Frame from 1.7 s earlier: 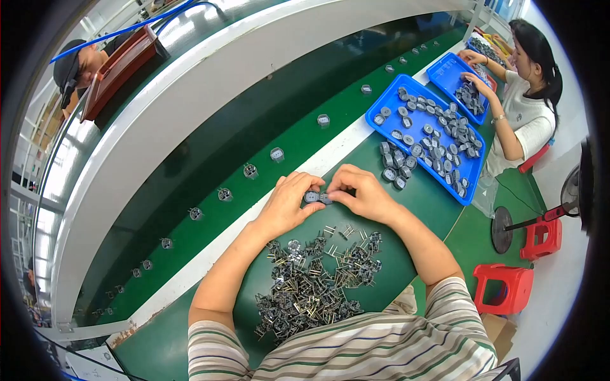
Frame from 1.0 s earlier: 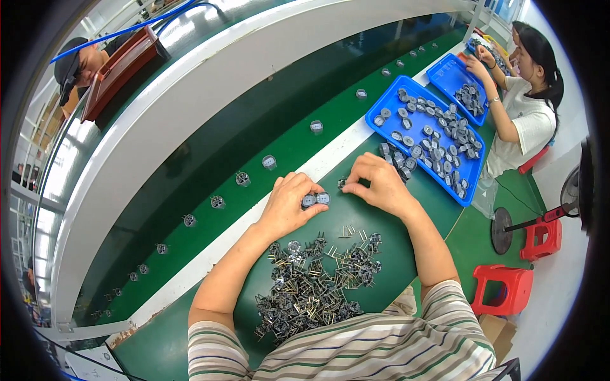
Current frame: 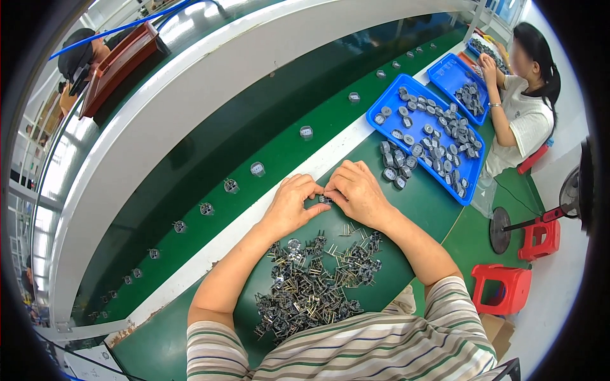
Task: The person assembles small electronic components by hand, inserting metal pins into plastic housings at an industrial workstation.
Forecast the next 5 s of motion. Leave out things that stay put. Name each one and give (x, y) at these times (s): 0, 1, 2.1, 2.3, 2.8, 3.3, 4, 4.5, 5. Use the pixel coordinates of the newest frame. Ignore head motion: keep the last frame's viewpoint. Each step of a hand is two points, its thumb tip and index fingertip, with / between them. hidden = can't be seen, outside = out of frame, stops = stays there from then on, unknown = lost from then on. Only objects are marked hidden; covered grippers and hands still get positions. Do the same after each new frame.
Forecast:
grey plastic housing: (325, 200) (192, 216) stops
grey plastic housing: (309, 207) (301, 222) stops
grey plastic housing: (257, 169) hidden (312, 191) (314, 193) (319, 195) (320, 197) (318, 200) (317, 201) (251, 158)
grey plastic housing: (306, 132) (306, 132) (306, 132) (306, 132) (306, 132) (306, 132) (306, 132) (306, 132) (271, 161)
metal pin insert: (325, 198) (192, 215) stops
metal pin insert: hidden hidden (342, 178) (343, 183) (332, 190) (338, 186) (317, 199) (317, 200) (252, 157)
left hand: (326, 210)/(322, 195) (254, 167)/(240, 158) (319, 206)/(318, 186) (323, 202)/(317, 180) (321, 205)/(321, 185) (322, 213)/(316, 193) (325, 210)/(313, 194) (325, 209)/(314, 195) (258, 164)/(247, 157)
right hand: (329, 195)/(334, 192) (333, 197)/(340, 192) (340, 184)/(343, 175) (340, 182)/(344, 177) (330, 185)/(336, 183) (338, 182)/(344, 178) (324, 194)/(330, 191) (323, 196)/(327, 192) (316, 243)/(312, 231)

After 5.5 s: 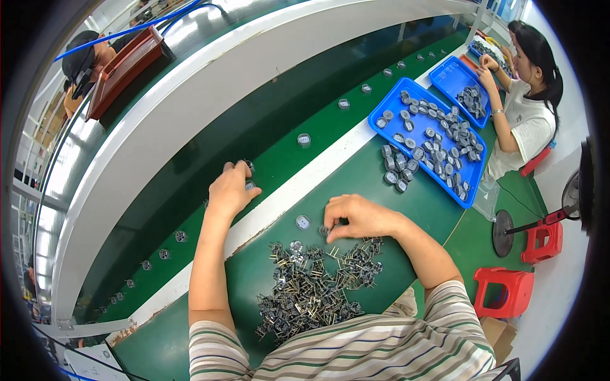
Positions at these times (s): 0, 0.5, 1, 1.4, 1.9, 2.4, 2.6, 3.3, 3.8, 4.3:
grey plastic housing: (250, 186) (312, 196) (322, 200) (319, 202) (285, 172) (260, 181) (249, 186) (205, 203) stops
grey plastic housing: (304, 140) (304, 140) (304, 140) (304, 140) (304, 140) (275, 161) (275, 166) (325, 202) (323, 203) (263, 166)
metal pin insert: (324, 231) (335, 191) (328, 196) (319, 201) (285, 171) (258, 181) (247, 185) (205, 202) stops
metal pin insert: (353, 226) (353, 226) (353, 226) (350, 226) (346, 227) (341, 228) (328, 201) (327, 200) (324, 202) (264, 165)
left hand: (258, 191)/(246, 176) (318, 205)/(317, 188) (324, 209)/(318, 195) (324, 209)/(317, 194) (292, 179)/(284, 167) (272, 173)/(271, 151) (276, 174)/(274, 160) (327, 212)/(322, 195) (328, 213)/(323, 196) (270, 173)/(261, 166)
right hand: (332, 248)/(328, 236) (347, 192)/(342, 190) (333, 196)/(337, 191) (327, 197)/(329, 192) (320, 208)/(321, 197) (351, 227)/(350, 218) (342, 203)/(342, 199) (332, 200)/(335, 197) (329, 199)/(334, 195) (330, 256)/(331, 243)

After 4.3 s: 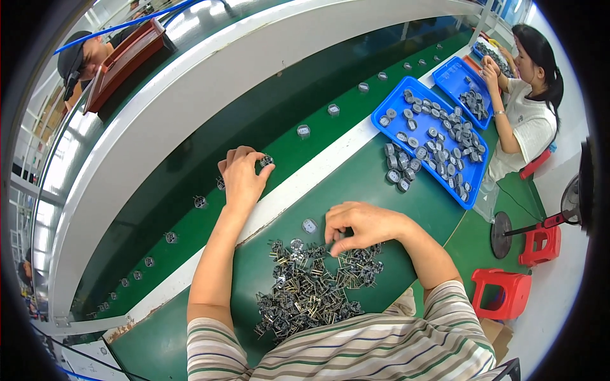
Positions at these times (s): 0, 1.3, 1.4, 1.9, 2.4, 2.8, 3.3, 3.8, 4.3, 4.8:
grey plastic housing: (310, 226) (331, 202) (329, 203) (327, 202) (257, 167) (246, 178) (222, 202) stops
grey plastic housing: (266, 161) (203, 218) stops
grey plastic housing: (303, 130) (303, 130) (303, 130) (303, 130) (303, 130) (276, 159) (316, 185) (322, 193) (327, 201) (326, 202)
metal pin insert: (266, 160) (203, 217) stops
metal pin insert: hidden (336, 197) (332, 201) (327, 201) (257, 165) (246, 176) (223, 201) stops
left hand: (272, 169)/(263, 162) (330, 212)/(322, 196) (329, 213)/(322, 196) (330, 213)/(323, 197) (261, 174)/(254, 162) (272, 169)/(273, 152) (317, 195)/(318, 172) (328, 205)/(324, 184) (331, 212)/(323, 195) (331, 213)/(323, 196)
right hand: (331, 254)/(333, 240) (335, 193)/(339, 190) (332, 199)/(336, 195) (332, 199)/(336, 195) (324, 260)/(324, 251) (326, 229)/(327, 223) (333, 200)/(337, 192) (348, 185)/(350, 181) (331, 197)/(336, 194) (331, 198)/(337, 196)

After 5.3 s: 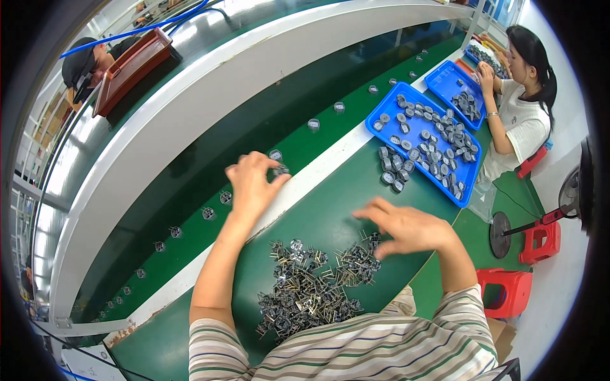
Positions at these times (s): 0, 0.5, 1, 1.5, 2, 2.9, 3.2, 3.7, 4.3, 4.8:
grey plastic housing: (280, 171) (245, 195) (190, 233) stops
grey plastic housing: (275, 155) (297, 170) (321, 187) (330, 192) (325, 194) (264, 165) (221, 206) stops
metal pin insert: (280, 170) (245, 194) (190, 232) stops
metal pin insert: hidden hidden (350, 182) (341, 183) (326, 191) (264, 164) (219, 207) stops
metal pin insert: hidden hidden hidden hidden hidden (319, 209) (331, 191) (370, 165) (344, 177) (335, 187)
left hand: (286, 179)/(275, 168) (270, 174)/(269, 157) (319, 201)/(320, 180) (326, 209)/(322, 192) (327, 210)/(322, 194) (266, 174)/(258, 162) (306, 185)/(306, 175) (327, 213)/(324, 205) (329, 209)/(322, 182) (324, 198)/(323, 183)
right hand: (376, 247)/(360, 211) (345, 242)/(330, 218) (343, 193)/(339, 184) (336, 191)/(336, 186) (328, 197)/(333, 193) (320, 216)/(323, 211) (333, 204)/(336, 199) (371, 163)/(372, 155) (340, 176)/(343, 172) (335, 182)/(336, 181)

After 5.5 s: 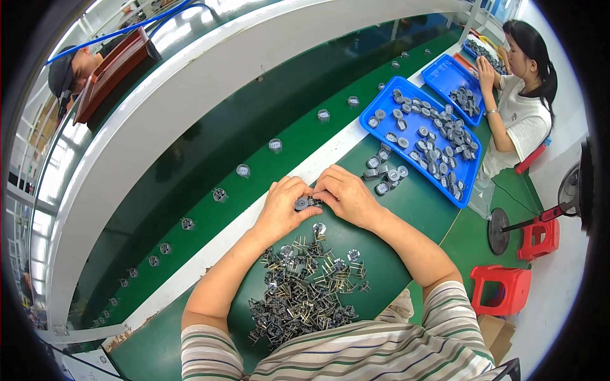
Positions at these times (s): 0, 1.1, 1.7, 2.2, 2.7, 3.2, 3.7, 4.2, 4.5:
grey plastic housing: (243, 170) hidden (253, 186) (324, 210) (311, 200) (317, 204) (310, 206) (246, 174) (244, 180)
grey plastic housing: (315, 202) (244, 165) (239, 172) (233, 181) stops
grey plastic housing: (301, 203) (299, 230) stops
metal pin insert: (315, 201) (244, 164) (239, 171) (233, 180) stops
metal pin insert: hidden (315, 244) (333, 217) (348, 193) (344, 193) (323, 203) (309, 205) (246, 173) (244, 179)
metal pin insert: hidden hidden hidden (333, 215) (333, 215) (333, 215) (330, 214) (327, 212) (328, 190)
left hand: (320, 214)/(309, 197) (257, 169)/(246, 161) (257, 187)/(253, 178) (318, 217)/(319, 202) (315, 213)/(310, 190) (317, 211)/(309, 196) (317, 211)/(310, 196) (259, 176)/(250, 168) (236, 188)/(228, 167)
right hand: (318, 197)/(322, 192) (324, 238)/(318, 231) (328, 210)/(325, 206) (337, 193)/(341, 191) (336, 190)/(336, 185) (322, 195)/(323, 191) (317, 198)/(320, 193) (333, 223)/(339, 214) (333, 197)/(340, 193)

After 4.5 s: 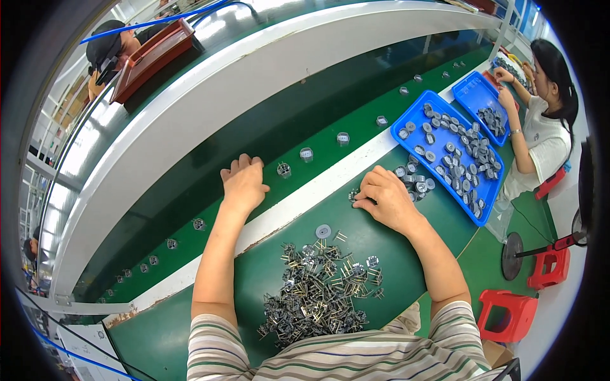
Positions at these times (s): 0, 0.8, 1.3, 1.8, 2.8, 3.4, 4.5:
grey plastic housing: (291, 162) (291, 162) (339, 196) (331, 203) (342, 205) (341, 208) (258, 166)
metal pin insert: (354, 196) (353, 199) (349, 200) (351, 199) (351, 192) (342, 206) (259, 163)
left hand: (263, 186)/(257, 164) (274, 203)/(273, 188) (335, 204)/(338, 191) (327, 207)/(328, 193) (344, 222)/(335, 200) (343, 219)/(335, 201) (265, 169)/(253, 163)
right hand: (358, 204)/(364, 201) (355, 196)/(359, 194) (352, 198)/(355, 193) (353, 198)/(357, 194) (354, 190)/(361, 189) (346, 203)/(353, 201) (341, 220)/(337, 213)

